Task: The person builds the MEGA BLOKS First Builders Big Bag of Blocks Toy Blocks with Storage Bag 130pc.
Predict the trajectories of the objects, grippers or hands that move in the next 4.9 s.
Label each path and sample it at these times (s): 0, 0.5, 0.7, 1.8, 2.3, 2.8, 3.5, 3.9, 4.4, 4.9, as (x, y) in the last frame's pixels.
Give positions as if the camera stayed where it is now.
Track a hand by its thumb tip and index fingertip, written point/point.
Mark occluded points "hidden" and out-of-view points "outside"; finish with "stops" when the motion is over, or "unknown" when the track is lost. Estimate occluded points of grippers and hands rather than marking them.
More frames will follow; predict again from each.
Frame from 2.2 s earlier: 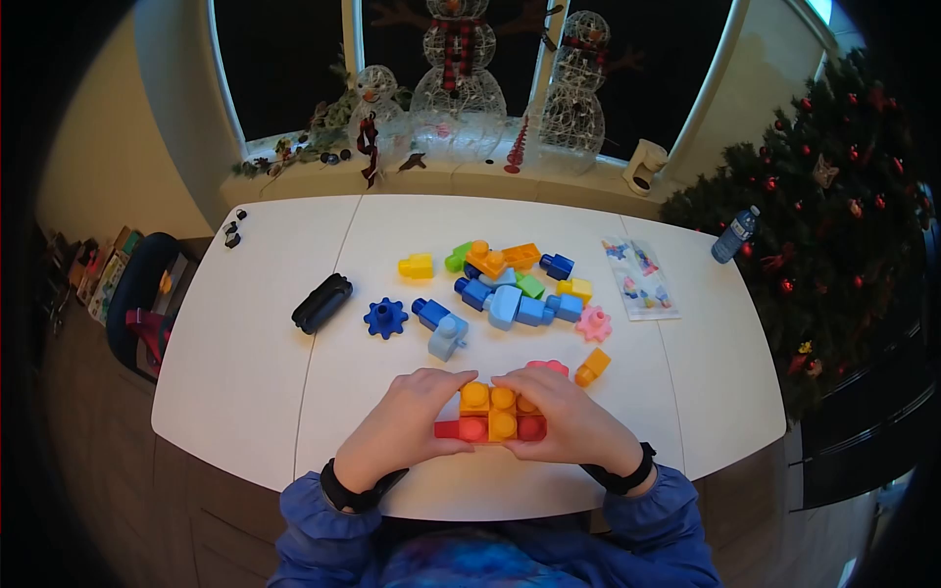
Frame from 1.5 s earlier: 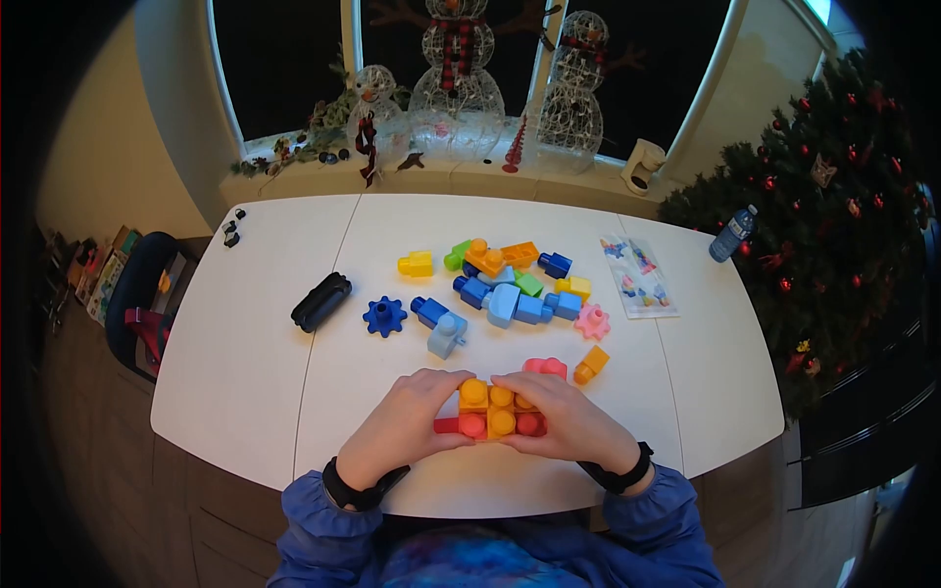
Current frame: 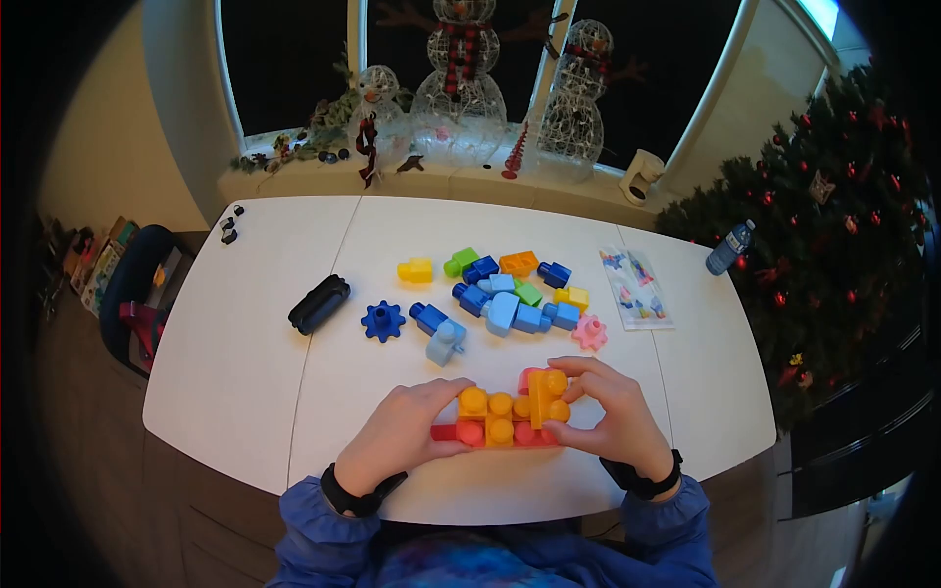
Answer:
orange two-stud block: (548, 397) (531, 417) stops
orange single-stud block: (591, 376) (591, 376) (591, 376) (594, 373) (568, 388) (555, 401) stops
orange two-stud block: (518, 263) (518, 263) (518, 263) (518, 263) (518, 263) (518, 263) (518, 263) (527, 300) (541, 359) (516, 397)
right hand: (550, 425)/(574, 406) (528, 447)/(533, 393) (528, 448)/(527, 393) (601, 387)/(592, 360) (561, 412)/(568, 370) (557, 416)/(554, 392) (532, 292)/(526, 279) (514, 267)/(502, 260) (548, 375)/(547, 340) (532, 418)/(531, 394)

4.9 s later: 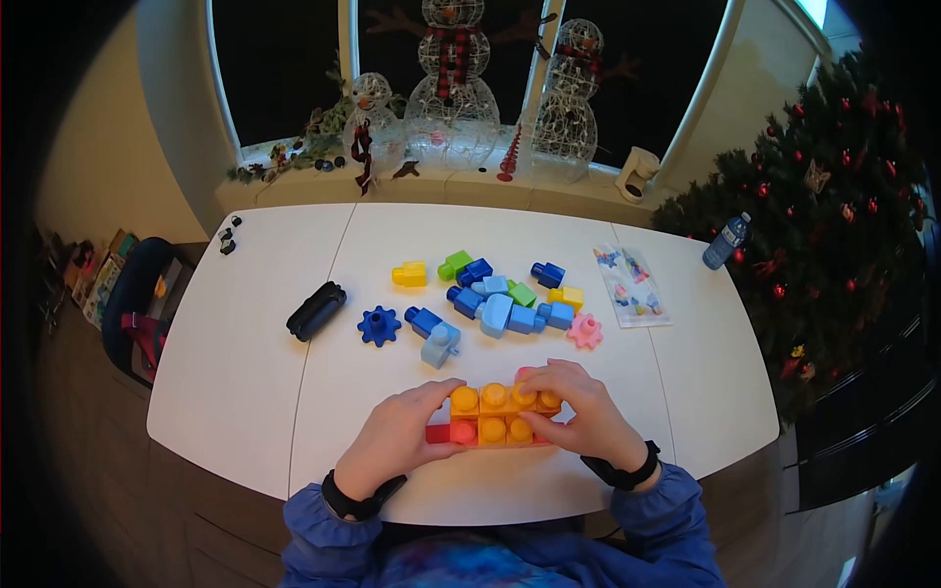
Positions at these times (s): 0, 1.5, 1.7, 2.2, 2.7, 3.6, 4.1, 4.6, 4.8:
light blue block with peg: (440, 344) (450, 337) (438, 340) (466, 419) (478, 420) stops
pink block with peg: (526, 373) (526, 373) (526, 373) (526, 373) (526, 373) (542, 367) (539, 422) (528, 419) (528, 418)
left hand: (460, 446)/(459, 385) (447, 357)/(434, 331) (432, 355)/(422, 328) (435, 442)/(437, 406) (440, 439)/(470, 413) (457, 441)/(478, 415) unknown
right hand: (525, 417)/(523, 394) (552, 406)/(547, 384) (551, 406)/(546, 384) (551, 404)/(544, 380) (551, 405)/(544, 381) (555, 378)/(548, 354) (562, 432)/(551, 399) (545, 429)/(539, 410) (545, 429)/(538, 411)

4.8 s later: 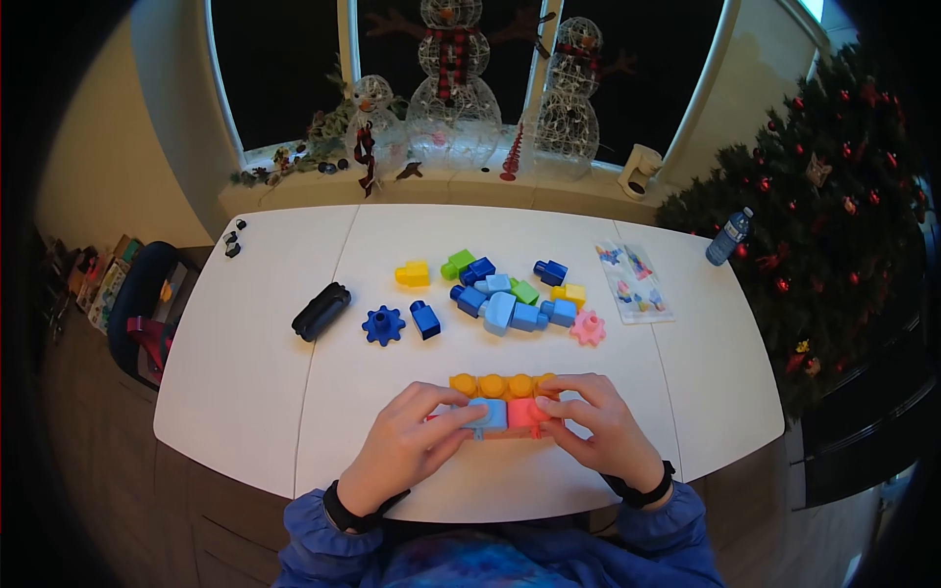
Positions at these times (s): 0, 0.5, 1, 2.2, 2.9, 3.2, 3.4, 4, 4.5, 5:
yellow block: (413, 273) (413, 273) (419, 268) (465, 381) stops
dark blue block: (468, 300) (468, 300) (468, 300) (468, 300) (468, 300) (460, 295) (465, 282) (493, 380) stops
left hand: (461, 435)/(482, 410) (403, 281)/(398, 252) (410, 280)/(411, 260) (470, 429)/(467, 355) (473, 433)/(463, 363) stops
right hand: (548, 424)/(540, 407) (543, 430)/(539, 406) (543, 432)/(536, 405) (544, 428)/(538, 404) (478, 299)/(481, 283) (463, 307)/(458, 284) (470, 292)/(457, 260) (513, 392)/(508, 370) (528, 324)/(522, 303) (547, 279)/(537, 258)

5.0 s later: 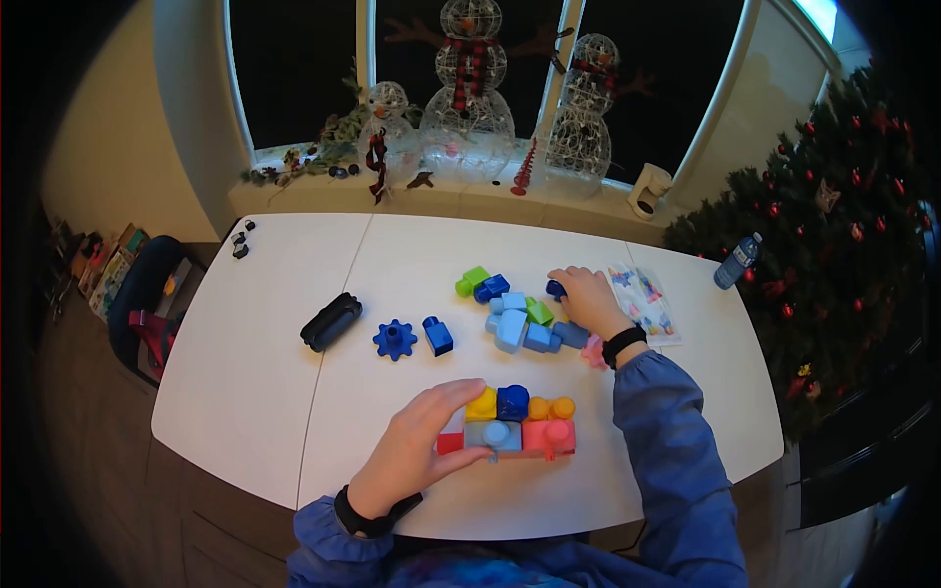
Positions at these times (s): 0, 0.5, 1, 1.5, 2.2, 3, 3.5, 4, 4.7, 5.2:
yellow block: (589, 317) (589, 317) (589, 317) (589, 317) (597, 346) (572, 403) stops
dark blue block: (556, 288) (556, 380) (542, 403) stops
green block: (470, 281) (470, 281) (470, 281) (470, 281) (470, 281) (470, 281) (470, 281) (475, 277) (471, 355) (486, 395)
right hand: (560, 299)/(551, 279) (567, 398)/(568, 356) (556, 420)/(546, 399) (591, 321)/(585, 301) (599, 365)/(602, 319) (574, 422)/(577, 391) (570, 419)/(580, 390) stops

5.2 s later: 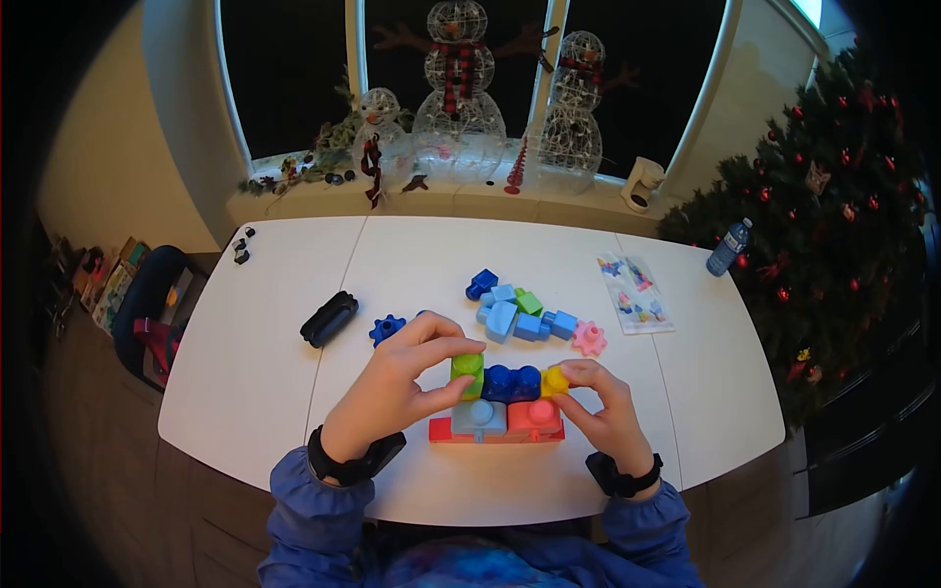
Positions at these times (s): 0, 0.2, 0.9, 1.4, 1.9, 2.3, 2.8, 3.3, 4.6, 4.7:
dark blue block: (423, 313) (423, 313) (429, 318) (511, 320) (512, 367) (500, 373) stops
dark blue block: (482, 284) (482, 284) (482, 284) (482, 284) (482, 284) (482, 284) (482, 284) (475, 287) (537, 373) (540, 365)
left hand: (464, 385)/(482, 349) (464, 386)/(478, 347) (431, 338)/(425, 300) (505, 360)/(517, 278) (471, 403)/(470, 320) (470, 403)/(462, 352) stops
right hand: (553, 402)/(563, 375) (553, 401)/(563, 376) (553, 401)/(562, 373) (536, 332)/(546, 273) (521, 371)/(523, 314) (510, 392)/(505, 356) (507, 296)/(501, 283) (482, 282)/(472, 283) (549, 380)/(536, 350) (550, 341)/(540, 316)

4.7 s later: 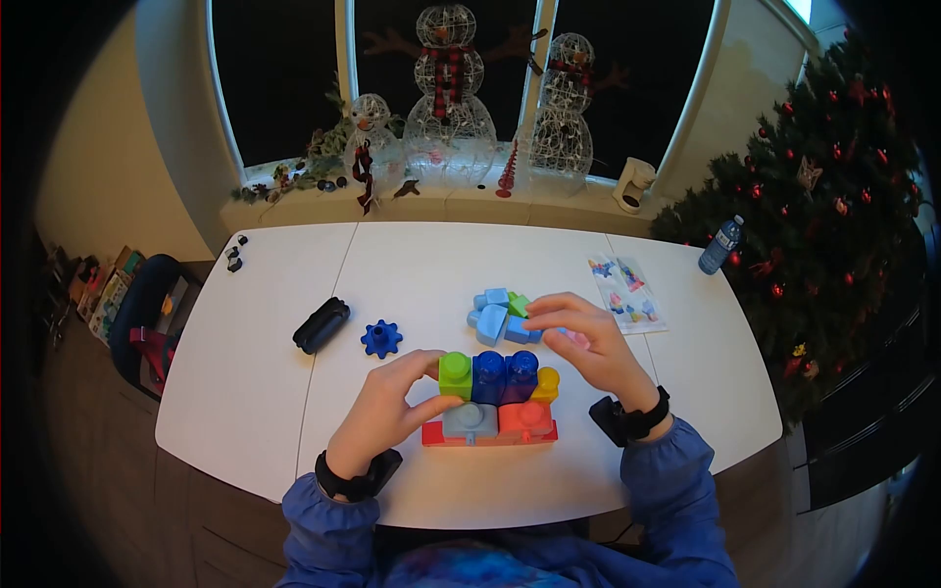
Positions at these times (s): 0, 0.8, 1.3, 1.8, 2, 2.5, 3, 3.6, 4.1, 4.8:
green block: (518, 304) (543, 283) (554, 373) (552, 369) stops
medium blue block: (552, 326) (552, 326) (552, 326) (552, 326) (552, 326) (552, 324) (551, 281) (490, 344) stops
medium blue block: (520, 329) (520, 329) (520, 329) (520, 329) (520, 329) (520, 329) (520, 329) (522, 328) (523, 326) (555, 291)
left hand: (457, 403)/(449, 357) (458, 403)/(448, 360) (458, 403)/(446, 361) (460, 400)/(446, 356) (460, 394)/(447, 349) (458, 392)/(448, 348) (476, 391)/(467, 331) (479, 387)/(468, 340) stops
right hand: (537, 342)/(527, 318) (546, 301)/(549, 260) (559, 393)/(554, 355) (553, 391)/(554, 351) (550, 382)/(547, 343) (548, 331)/(545, 307) (557, 301)/(563, 249) (505, 366)/(491, 325) (512, 334)/(506, 306) (549, 307)/(565, 256)

